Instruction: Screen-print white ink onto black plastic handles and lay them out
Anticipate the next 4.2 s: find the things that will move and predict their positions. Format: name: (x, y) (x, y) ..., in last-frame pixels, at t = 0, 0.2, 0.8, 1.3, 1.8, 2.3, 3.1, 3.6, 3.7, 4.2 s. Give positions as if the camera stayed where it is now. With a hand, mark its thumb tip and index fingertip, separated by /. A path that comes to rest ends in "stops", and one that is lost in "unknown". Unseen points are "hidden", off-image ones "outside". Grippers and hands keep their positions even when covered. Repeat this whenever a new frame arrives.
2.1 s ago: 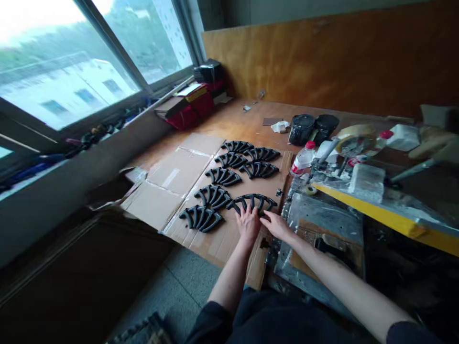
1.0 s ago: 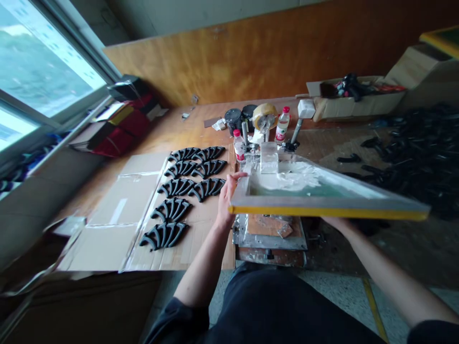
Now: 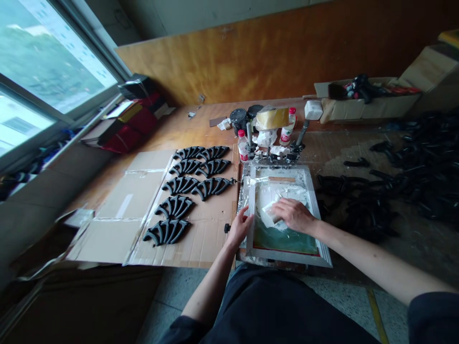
aluminium printing screen with yellow tape: (284, 212) (286, 214) (297, 159) (297, 174) stops
ink-covered squeegee: (275, 211) (278, 205) (279, 151) stops
black plastic handle: (278, 210) (278, 210) (278, 210) (244, 219) (213, 226) (213, 229) stops
left hand: (253, 215)/(249, 208) (253, 215)/(248, 206) (235, 163)/(248, 160) (247, 215)/(256, 223) (211, 216)/(208, 226) (204, 170)/(204, 173) (202, 173)/(203, 171) (222, 191)/(223, 189) (226, 196)/(227, 195) (233, 211)/(233, 212)
right hand: (284, 214)/(276, 216) (277, 210)/(272, 206) (297, 198)/(299, 200) (253, 220)/(252, 223) (242, 215)/(239, 213) (246, 210)/(248, 207) unknown

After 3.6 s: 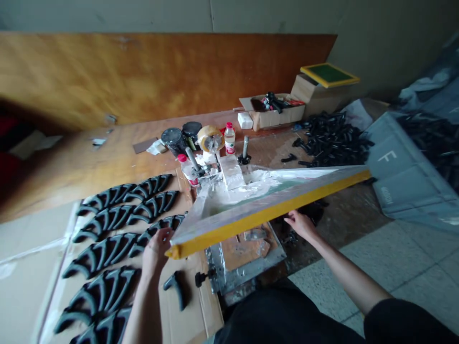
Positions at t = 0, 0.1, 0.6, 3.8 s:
left hand: (177, 237)/(177, 233) (185, 240)/(185, 238) (200, 258)/(200, 257) (256, 215)/(250, 217)
right hand: (287, 219)/(288, 218) (284, 220)/(286, 215) (296, 206)/(286, 200) (293, 178)/(289, 173)

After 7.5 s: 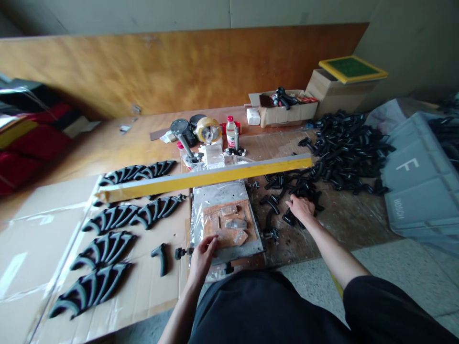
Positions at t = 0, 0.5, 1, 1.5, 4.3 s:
aluminium printing screen with yellow tape: (215, 175) (227, 171) (229, 222) (231, 218) (236, 218)
ink-covered squeegee: (214, 156) (214, 156) (214, 156) (220, 226) (220, 190)
black plastic handle: hidden (218, 223) hidden hidden (129, 274)
left hand: (218, 239)/(219, 238) (164, 193)/(175, 191) (190, 229)/(195, 222) (202, 233)/(200, 224) (192, 231)/(194, 221)
right hand: (291, 202)/(294, 201) (228, 223)/(222, 223) unknown

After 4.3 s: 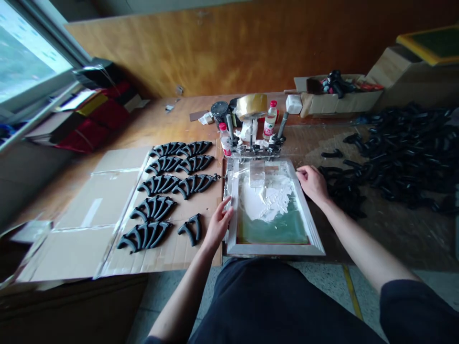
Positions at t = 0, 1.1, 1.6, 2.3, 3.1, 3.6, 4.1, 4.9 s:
aluminium printing screen with yellow tape: (268, 205) (268, 205) (294, 151) (272, 152) (288, 165) (267, 203) (267, 203) (294, 164)
ink-covered squeegee: (257, 175) (253, 179) (255, 142) (255, 142) (255, 142) (254, 180) (259, 208) (254, 143)
black plastic handle: hidden hidden (263, 203) (179, 244) (180, 241) (182, 236) stops
black plastic handle: hidden hidden hidden (302, 192) (260, 205) hidden hidden (258, 206)
left hand: (232, 207)/(231, 199) (235, 209)/(231, 200) (210, 165)/(224, 160) (185, 235)/(192, 247) (209, 162)/(233, 167) (236, 213)/(232, 205) (236, 214)/(232, 206) (210, 164)/(226, 161)
right hand: (289, 171)/(290, 164) (253, 188)/(247, 175) (272, 199)/(277, 198) (301, 196)/(303, 192) (271, 204)/(262, 201) (255, 185)/(254, 175) (268, 205)/(261, 208) (288, 175)/(290, 178)

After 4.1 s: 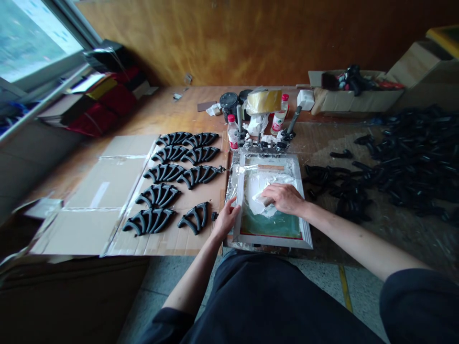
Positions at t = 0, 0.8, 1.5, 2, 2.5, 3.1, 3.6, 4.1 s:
aluminium printing screen with yellow tape: (270, 199) (303, 161) (311, 144) (311, 144) (279, 201) (271, 200) (272, 200) (307, 168)
ink-covered squeegee: (267, 201) (268, 133) (268, 133) (268, 133) (268, 133) (265, 204) (267, 195) (264, 145)
black plastic handle: hidden (265, 200) (180, 233) (181, 231) stops
black plastic handle: hidden hidden hidden (265, 200) hidden hidden hidden (174, 237)
left hand: (239, 207)/(236, 199) (220, 154)/(235, 153) (187, 227)/(198, 233) (205, 193)/(207, 204) (228, 190)/(237, 188) (240, 207)/(236, 198) (241, 206)/(235, 197) (218, 154)/(235, 156)
right hand: (273, 201)/(265, 203) (295, 172)/(296, 175) (308, 209)/(296, 212) (269, 202)/(261, 199) (306, 175)/(299, 175) (274, 206)/(267, 210) (264, 200)/(259, 196) (299, 169)/(297, 174)

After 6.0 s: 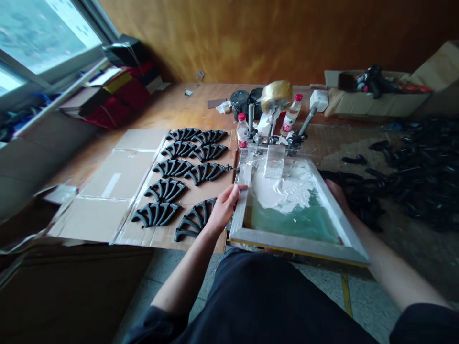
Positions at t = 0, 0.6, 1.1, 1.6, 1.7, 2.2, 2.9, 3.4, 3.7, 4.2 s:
aluminium printing screen with yellow tape: (288, 205) (278, 202) (278, 203) (325, 152) (326, 140) (292, 141) stops
ink-covered squeegee: (275, 161) (272, 211) (273, 205) (266, 127) (266, 127) (266, 127) hidden hidden hidden hidden
black plastic handle: (212, 204) (212, 204) (212, 204) (212, 204) (212, 204) (212, 204) (211, 203) (224, 187) (216, 185) (220, 186)
black plastic handle: (204, 211) (204, 211) (204, 211) (204, 211) (204, 211) (204, 211) (200, 209) (214, 188) (206, 185) (208, 183)
black plastic handle: (197, 216) (197, 216) (197, 216) (197, 216) (197, 216) (197, 216) (192, 215) (205, 191) (200, 188) (202, 184)
black plastic handle: (191, 224) (191, 224) (191, 224) (191, 224) (191, 224) (191, 224) (184, 221) (198, 195) (194, 191) (196, 187)
black plastic handle: (186, 233) (186, 233) (186, 233) (186, 233) (186, 233) (186, 233) (178, 229) (189, 199) (187, 195) (192, 194)
black plastic handle: hidden hidden hidden (270, 202) (270, 202) (219, 215) (176, 235) (184, 204) stops
left hand: (238, 187)/(246, 186) (245, 206)/(243, 199) (246, 205)/(243, 198) (229, 144)/(248, 147) (230, 141)/(248, 144) (231, 213)/(240, 216) (190, 228)/(196, 235) (196, 200)/(203, 205) (188, 198)/(196, 203) (190, 201)/(191, 210)
right hand: (314, 179)/(309, 177) (283, 211)/(274, 215) (275, 206)/(266, 203) (314, 171)/(313, 174) (290, 193)/(294, 194) (237, 222)/(239, 223) (203, 213)/(209, 212) (216, 198)/(220, 194) (209, 196)/(209, 196) (199, 193)/(199, 193)

